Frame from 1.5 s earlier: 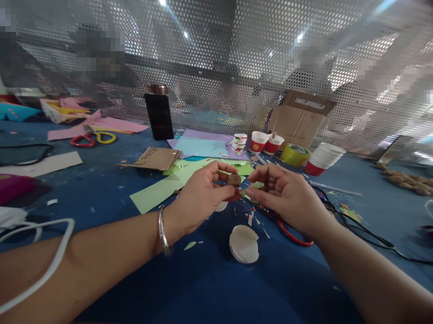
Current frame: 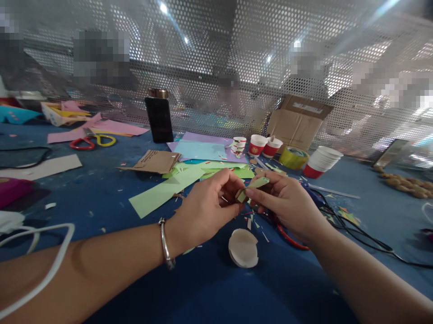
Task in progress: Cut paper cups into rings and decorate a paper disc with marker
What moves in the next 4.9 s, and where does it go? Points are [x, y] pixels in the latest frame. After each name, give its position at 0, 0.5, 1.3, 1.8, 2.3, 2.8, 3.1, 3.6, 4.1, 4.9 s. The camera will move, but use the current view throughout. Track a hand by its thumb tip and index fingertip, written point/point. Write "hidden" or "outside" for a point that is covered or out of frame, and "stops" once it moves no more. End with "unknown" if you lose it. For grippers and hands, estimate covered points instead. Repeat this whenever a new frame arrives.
small brown cardboard disc: [240, 195] [242, 195] hidden hidden [241, 199] [240, 200] [228, 186] [213, 167] [212, 167] [218, 169]
light green paper strip: [254, 185] [254, 185] [255, 184] [252, 183] [250, 183] [253, 185] [244, 182] [207, 152] [208, 151] [214, 154]
left hand: [246, 205]/[244, 192] [250, 208]/[245, 191] [248, 198]/[241, 183] [249, 198]/[241, 183] [241, 194]/[246, 180] [243, 186]/[243, 185] [249, 196]/[243, 188] [219, 161]/[213, 164] [219, 159]/[213, 162] [224, 164]/[219, 166]
right hand: [244, 192]/[248, 192] [245, 192]/[249, 197] [246, 193]/[250, 199] [245, 195]/[249, 201] [249, 196]/[247, 191] [247, 201]/[251, 201] [248, 198]/[249, 197] [266, 186]/[265, 188] [264, 192]/[265, 196] [249, 185]/[245, 187]

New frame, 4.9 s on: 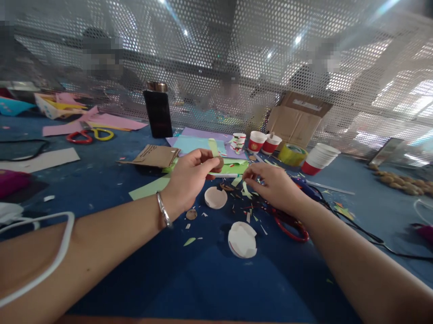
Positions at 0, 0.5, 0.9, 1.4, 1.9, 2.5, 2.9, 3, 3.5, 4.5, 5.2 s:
small brown cardboard disc: [218, 163] [231, 179] [225, 173] [228, 170] [231, 170] [238, 175] [236, 174] [235, 173] [233, 175] [232, 174] [234, 178]
light green paper strip: [214, 148] [226, 166] [218, 161] [217, 158] [220, 159] [227, 164] [224, 164] [222, 164] [221, 164] [221, 162] [226, 165]
light green paper strip: [246, 189] [242, 189] [239, 180] stops
blue hot glue gun: [308, 190] [308, 190] [310, 191] [311, 191] [322, 168] [351, 137] [320, 151] [308, 160] [282, 169] stops
left hand: [224, 158]/[219, 160] [234, 174]/[231, 174] [227, 168]/[224, 170] [229, 166]/[224, 168] [232, 169]/[226, 169] [235, 175]/[231, 176] [235, 176]/[229, 173] [234, 175]/[229, 172] [234, 176]/[228, 174] [234, 174]/[227, 173] [235, 177]/[231, 178]
right hand: [248, 179]/[244, 182] [248, 184]/[243, 186] [277, 176]/[278, 177] [296, 186]/[306, 192] [318, 161]/[319, 167] [345, 143]/[344, 148] [304, 160]/[312, 170] [290, 169]/[305, 181] [271, 183]/[285, 190] [273, 184]/[290, 192] [275, 185]/[294, 195]

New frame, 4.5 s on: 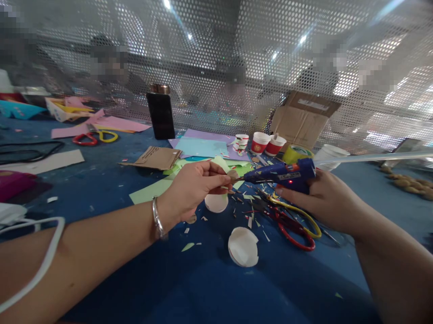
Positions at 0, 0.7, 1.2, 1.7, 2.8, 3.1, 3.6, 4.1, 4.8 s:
light green paper strip: [222, 165] [227, 167] [226, 167] [224, 164] [231, 169] [226, 164] stops
blue hot glue gun: [286, 175] [287, 176] [286, 177] [286, 176] [286, 176] [293, 170] hidden hidden [313, 192]
left hand: [235, 177]/[228, 176] [237, 180]/[232, 181] [239, 178]/[233, 180] [236, 175]/[230, 176] [236, 182]/[233, 185] [235, 178]/[232, 179] [232, 173]/[228, 174] stops
right hand: [276, 188]/[295, 197] [278, 189]/[299, 200] [279, 188]/[306, 207] [280, 188]/[302, 203] [277, 188]/[293, 197] [279, 183]/[286, 187] unknown

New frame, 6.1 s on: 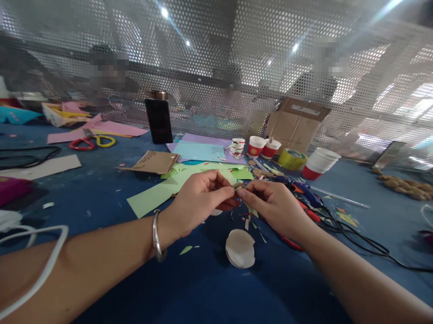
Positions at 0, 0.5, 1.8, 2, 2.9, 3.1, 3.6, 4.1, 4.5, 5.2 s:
light green paper strip: [250, 206] [250, 208] [242, 195] [243, 198] [256, 196] [255, 197] [246, 197] [246, 197] [250, 193] [253, 195]
small white paper cup base: [216, 211] [216, 211] [216, 211] [216, 211] [216, 211] [216, 211] [216, 211] [216, 211] [216, 211] [225, 194]
left hand: [239, 188]/[231, 192] [242, 190]/[236, 195] [240, 183]/[234, 187] [244, 185]/[238, 188] [234, 184]/[238, 181] [241, 183]/[237, 188] [240, 182]/[231, 189] [241, 183]/[233, 190] [216, 193]/[214, 190] [239, 190]/[229, 183]
right hand: [238, 191]/[248, 206] [238, 192]/[244, 206] [237, 198]/[240, 187] [241, 201]/[238, 190] [247, 181]/[240, 194] [247, 181]/[239, 195] [242, 187]/[241, 181] [240, 195]/[240, 184] stops

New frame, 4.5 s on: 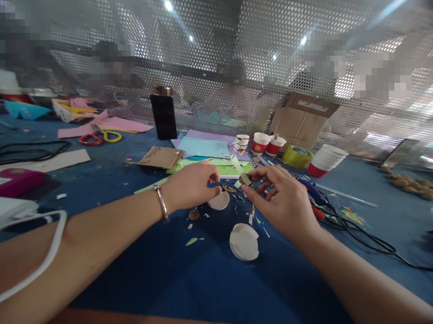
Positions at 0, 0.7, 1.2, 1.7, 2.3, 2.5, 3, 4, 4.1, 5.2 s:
small brown cardboard disc: [245, 179] [243, 180] [242, 181] [238, 180] [242, 172] [243, 171] [243, 172] [232, 172] [233, 172] hidden
light green paper strip: [237, 166] [234, 167] [234, 169] [227, 169] [230, 165] [230, 164] [231, 166] [220, 164] [220, 164] [234, 180]
light green paper strip: [254, 187] [257, 190] [252, 189] [252, 184] [253, 178] [253, 178] [252, 177] [244, 176] [245, 176] hidden
wide white paper cup base: [244, 242] [244, 242] [244, 242] [244, 242] [244, 242] [244, 242] [244, 242] [244, 242] [244, 242] [258, 184]
small white paper cup base: [219, 199] [231, 187] [237, 182] [240, 183] [241, 175] [242, 174] [243, 175] [233, 171] [234, 171] [243, 192]
left hand: [221, 188]/[218, 184] [244, 184]/[234, 177] [247, 184]/[244, 191] [239, 180]/[241, 187] [239, 174]/[244, 174] [239, 173]/[245, 173] [241, 174]/[244, 177] [234, 170]/[234, 171] [234, 170]/[234, 171] [254, 204]/[256, 180]
right hand: [245, 187]/[249, 179] [246, 187]/[247, 180] [247, 188]/[244, 177] [248, 187]/[245, 174] [256, 179]/[254, 172] [254, 178]/[253, 173] [253, 181]/[261, 190] [239, 222]/[240, 212] [237, 241]/[236, 217] [257, 199]/[267, 175]

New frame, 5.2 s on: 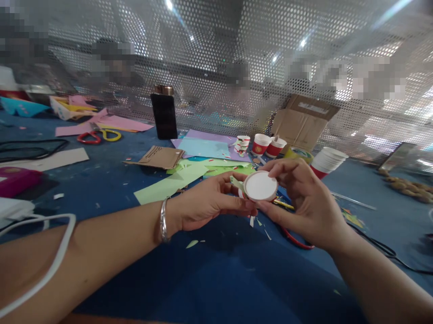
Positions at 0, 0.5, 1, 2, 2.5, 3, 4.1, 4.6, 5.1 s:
light green paper strip: hidden hidden hidden hidden hidden hidden [228, 205] [237, 209] [238, 209]
wide white paper cup base: [260, 186] [258, 187] [254, 186] [255, 183] [252, 187] [248, 188] [246, 188] [253, 189] [253, 192]
small white paper cup base: [246, 195] [247, 195] [247, 195] [245, 192] [245, 194] hidden [234, 185] [240, 188] [241, 188]
left hand: [257, 207]/[258, 182] [257, 209]/[259, 179] [247, 191]/[258, 177] [239, 175]/[248, 175] [250, 181]/[254, 177] [252, 188]/[250, 176] [254, 182]/[235, 184] [248, 173]/[240, 183] [244, 175]/[239, 181]
right hand: [260, 202]/[271, 178] [259, 202]/[268, 184] [256, 202]/[265, 185] [256, 201]/[268, 184] [253, 202]/[264, 189] [250, 205]/[257, 183] [248, 201]/[245, 178] [251, 203]/[255, 177] [252, 201]/[251, 177]

